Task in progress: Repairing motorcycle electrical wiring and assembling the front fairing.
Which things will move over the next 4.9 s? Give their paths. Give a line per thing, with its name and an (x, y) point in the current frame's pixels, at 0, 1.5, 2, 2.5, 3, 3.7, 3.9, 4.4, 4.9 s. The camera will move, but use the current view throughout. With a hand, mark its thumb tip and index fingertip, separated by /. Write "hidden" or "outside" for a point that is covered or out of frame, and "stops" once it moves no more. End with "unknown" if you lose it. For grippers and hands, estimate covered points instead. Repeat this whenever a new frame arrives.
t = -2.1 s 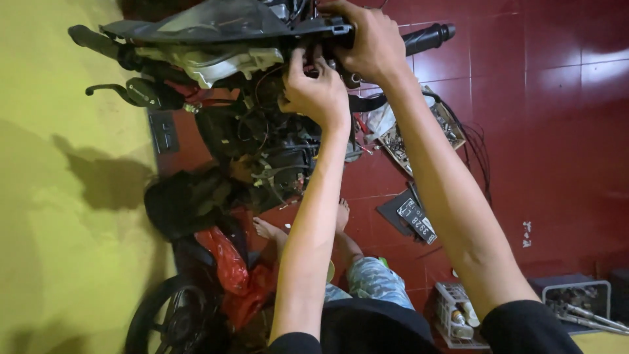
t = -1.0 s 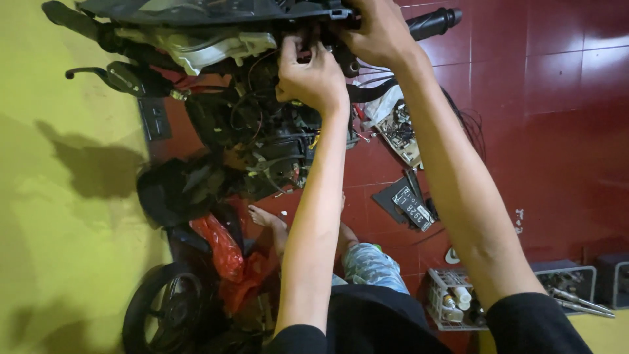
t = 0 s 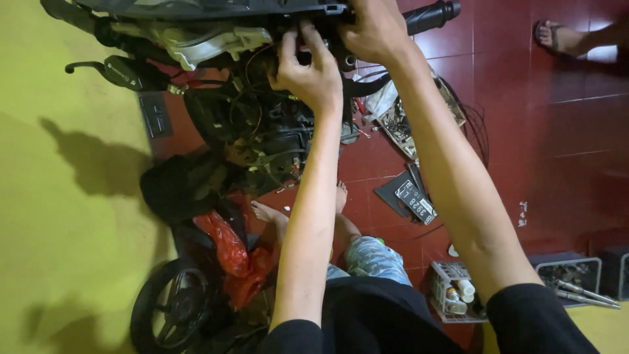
black front fairing with headlight: (211, 15) (219, 11) (219, 18) (232, 22) (228, 26) (218, 23) (218, 25) (224, 27) (224, 31)
left hand: (305, 31)/(316, 39) (307, 19)/(305, 26) (303, 23)/(299, 26) (306, 33)/(308, 33) (313, 34)/(305, 33) (309, 33)/(311, 34) (308, 35)/(309, 30) (308, 43)/(307, 37) (314, 48)/(312, 39)
right hand: (342, 21)/(336, 6) (328, 12)/outside (333, 18)/outside (333, 23)/outside (328, 25)/outside (327, 28)/outside (327, 26)/outside (334, 30)/outside (335, 35)/(319, 5)

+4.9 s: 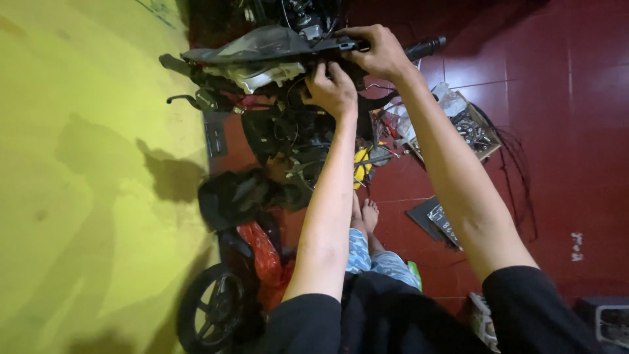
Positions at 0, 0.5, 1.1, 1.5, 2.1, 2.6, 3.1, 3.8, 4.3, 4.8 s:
left hand: (332, 67)/(332, 61) (342, 59)/(330, 60) (335, 57)/(329, 54) (337, 69)/(331, 59) (331, 61)/(329, 68) (339, 72)/(332, 60) (336, 62)/(333, 62) (335, 72)/(333, 59) (327, 73)/(330, 63) (328, 70)/(327, 69)
right hand: (346, 56)/(334, 36) (342, 51)/(334, 25) (340, 46)/(332, 21) (342, 50)/(334, 33) (340, 50)/(337, 45) (339, 52)/(338, 42) (341, 55)/(333, 40) (348, 59)/(342, 39) (348, 63)/(336, 35) (357, 61)/(355, 43)

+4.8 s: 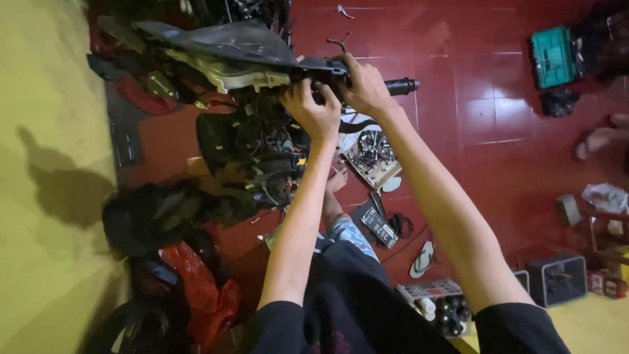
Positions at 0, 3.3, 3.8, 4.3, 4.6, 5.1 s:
black front fairing with headlight: (241, 57) (245, 76) stops
left hand: (317, 87)/(316, 85) (323, 81)/(317, 73) (321, 82)/(317, 69) (327, 87)/(316, 70) (328, 85)/(313, 74) (327, 86)/(319, 77)

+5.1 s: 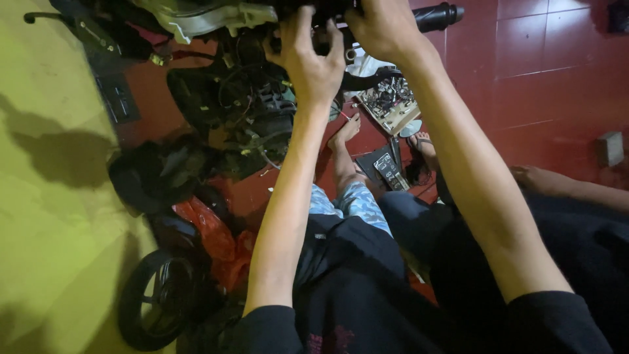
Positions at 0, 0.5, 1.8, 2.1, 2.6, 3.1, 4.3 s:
left hand: (332, 25)/(321, 13) (331, 27)/(307, 10) (337, 32)/(298, 10) (336, 31)/(297, 9) (336, 32)/(303, 12) (337, 32)/(300, 12) (340, 30)/(326, 6)

